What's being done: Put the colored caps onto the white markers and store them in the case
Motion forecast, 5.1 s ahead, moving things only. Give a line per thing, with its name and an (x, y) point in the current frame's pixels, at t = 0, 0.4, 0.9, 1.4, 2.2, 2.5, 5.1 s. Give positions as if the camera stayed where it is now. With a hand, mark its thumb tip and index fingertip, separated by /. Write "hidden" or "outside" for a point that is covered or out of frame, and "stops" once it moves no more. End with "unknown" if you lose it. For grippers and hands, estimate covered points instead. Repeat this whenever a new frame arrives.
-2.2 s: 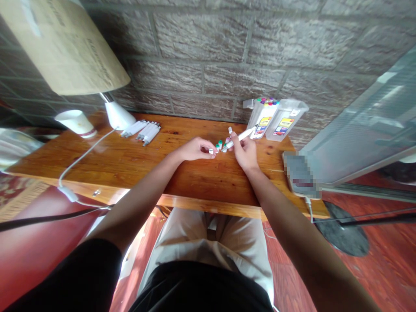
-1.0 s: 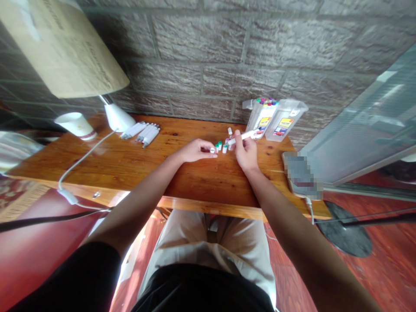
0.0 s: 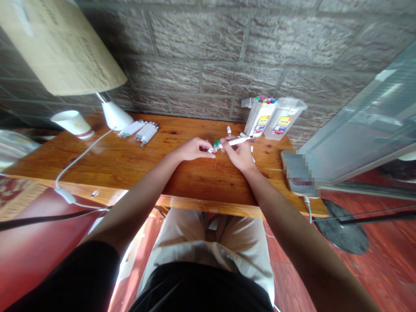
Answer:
right hand: (219, 140)/(220, 145) (217, 143)/(217, 146) (219, 141)/(219, 145) (217, 142)/(218, 147) (218, 143)/(216, 146) (215, 145)/(215, 150) (228, 135)/(225, 147)

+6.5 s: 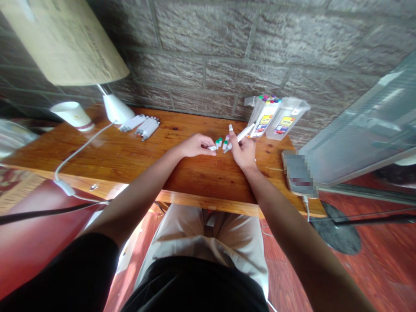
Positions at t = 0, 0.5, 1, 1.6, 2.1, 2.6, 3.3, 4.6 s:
white dual-tip marker: (240, 137) (240, 137) (256, 135) (245, 138) (245, 139) (235, 142) (233, 142) (243, 131)
left hand: (217, 157)/(215, 151) (217, 154)/(217, 150) (217, 152)/(216, 148) (217, 153)/(214, 151) (218, 153)/(216, 150) (218, 150)/(216, 146) (218, 148)/(215, 145) (218, 144)/(217, 144)
right hand: (230, 131)/(229, 145) (230, 131)/(229, 145) (247, 126)/(238, 137) (230, 132)/(230, 138) (229, 132)/(229, 139) (220, 140)/(221, 140) (216, 145)/(216, 142) (237, 131)/(237, 138)

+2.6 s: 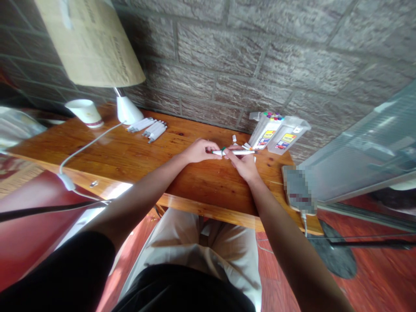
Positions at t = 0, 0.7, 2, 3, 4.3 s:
white dual-tip marker: (239, 153) (236, 153) (247, 143) (242, 142) (243, 142)
left hand: (221, 158)/(219, 154) (222, 157)/(219, 154) (222, 153)/(221, 153) (220, 144)/(217, 155) (219, 142)/(214, 154)
right hand: (225, 150)/(226, 150) (221, 154)/(221, 151) (241, 143)/(241, 149) (243, 138)/(235, 146) (243, 138)/(234, 144)

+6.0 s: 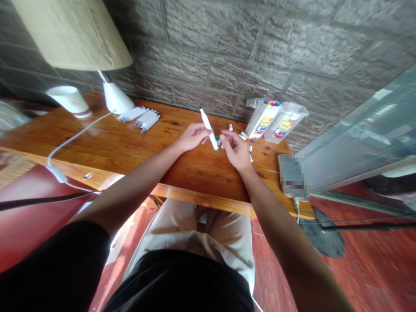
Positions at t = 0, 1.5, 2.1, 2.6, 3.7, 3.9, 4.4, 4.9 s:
white dual-tip marker: (209, 128) (213, 139) (212, 139) (212, 139) (215, 142) (216, 143) (229, 137) (229, 136)
white and green marker cap: (222, 139) hidden (229, 136) (229, 135) (229, 143) (229, 142) (245, 132) (245, 130)
left hand: (214, 131)/(211, 139) (216, 146)/(205, 147) (216, 146)/(206, 148) (216, 146)/(205, 148) (216, 149)/(205, 149) (217, 149)/(205, 149) (217, 144)/(210, 148) (219, 146)/(211, 150)

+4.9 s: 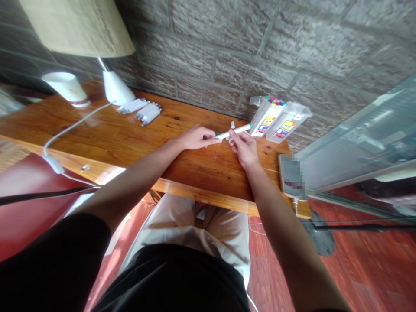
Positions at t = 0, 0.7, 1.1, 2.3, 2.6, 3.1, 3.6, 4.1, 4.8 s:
white dual-tip marker: (231, 133) (240, 142) (245, 140) (226, 140) (222, 131) (220, 127) (219, 129) (220, 130) (220, 133)
white and green marker cap: (248, 127) (229, 153) (233, 152) (213, 152) (210, 146) (208, 143) (207, 143) (205, 145) (204, 146)
white and green marker cap: hidden hidden hidden (260, 144) (260, 144) (259, 142) (259, 141) (258, 140) (246, 128)
left hand: (221, 142)/(212, 146) (219, 137)/(213, 145) (219, 137)/(212, 145) (223, 151)/(217, 151) (224, 142)/(218, 145) (222, 138)/(216, 141) (221, 139)/(215, 141) (219, 140)/(214, 142) (219, 143)/(212, 144)
right hand: (231, 130)/(231, 136) (254, 120)/(245, 132) (273, 117)/(251, 134) (225, 139)/(229, 133) (251, 128)/(240, 127) (315, 139)/(277, 145) (272, 123)/(270, 129) (259, 142)/(256, 139) (250, 131)/(251, 127)

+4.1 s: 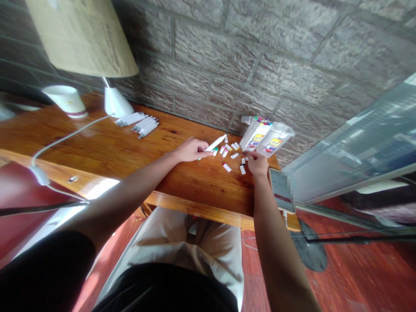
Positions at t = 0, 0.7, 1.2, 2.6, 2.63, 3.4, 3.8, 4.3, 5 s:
white and green marker cap: (250, 155) (238, 144) (236, 143) (226, 127) (226, 127) (229, 131) stops
right hand: (250, 157)/(248, 154) (241, 147)/(242, 144) (240, 144)/(240, 141) (261, 138)/(257, 159) (264, 139)/(260, 159) (277, 143)/(265, 163) (236, 146)/(237, 143) (227, 150)/(237, 140) (224, 159)/(226, 156)

